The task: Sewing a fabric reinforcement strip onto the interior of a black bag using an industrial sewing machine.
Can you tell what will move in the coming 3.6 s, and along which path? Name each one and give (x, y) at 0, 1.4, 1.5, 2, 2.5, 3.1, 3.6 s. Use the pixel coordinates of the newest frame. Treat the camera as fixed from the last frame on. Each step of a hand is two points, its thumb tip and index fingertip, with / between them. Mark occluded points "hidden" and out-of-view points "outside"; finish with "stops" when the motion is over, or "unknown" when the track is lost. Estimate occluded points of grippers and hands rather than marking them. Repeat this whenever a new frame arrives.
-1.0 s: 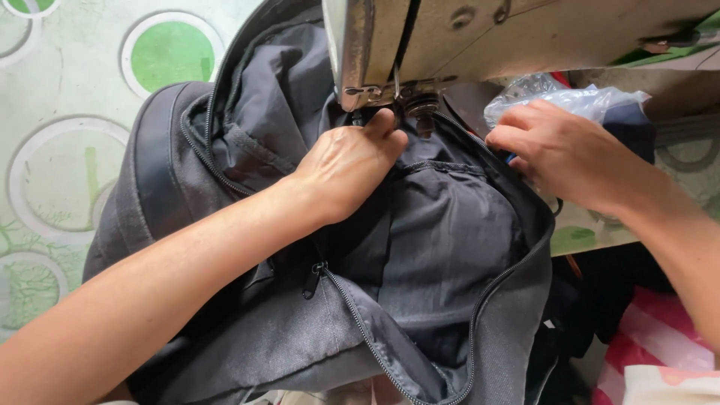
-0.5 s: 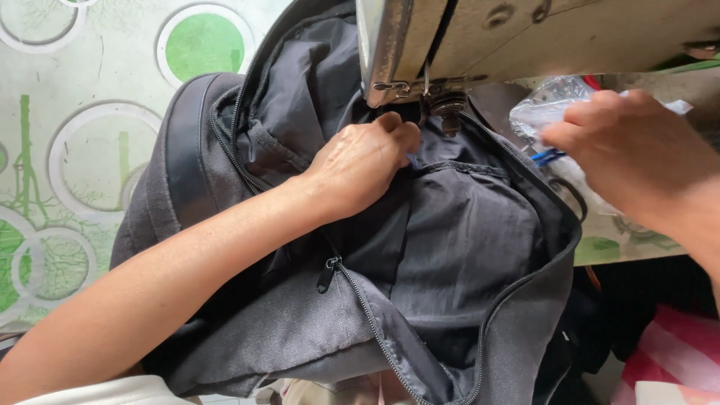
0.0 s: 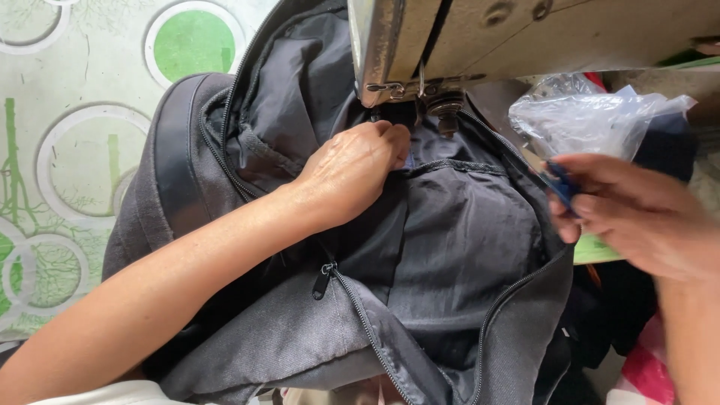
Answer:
blue thread snips: (554, 180) (514, 106) (505, 111) stops
left hand: (370, 167)/(389, 167) (335, 146)/(354, 142) (336, 142)/(351, 142) (369, 142)/(369, 145) (370, 139)/(374, 147) (367, 150)/(371, 151) (369, 146)/(372, 153)
right hand: (587, 201)/(552, 168) (534, 107)/(520, 80) (538, 109)/(529, 104) (405, 140)/(395, 130) (405, 151)/(387, 137) (407, 178)/(402, 91) (396, 201)/(376, 168)

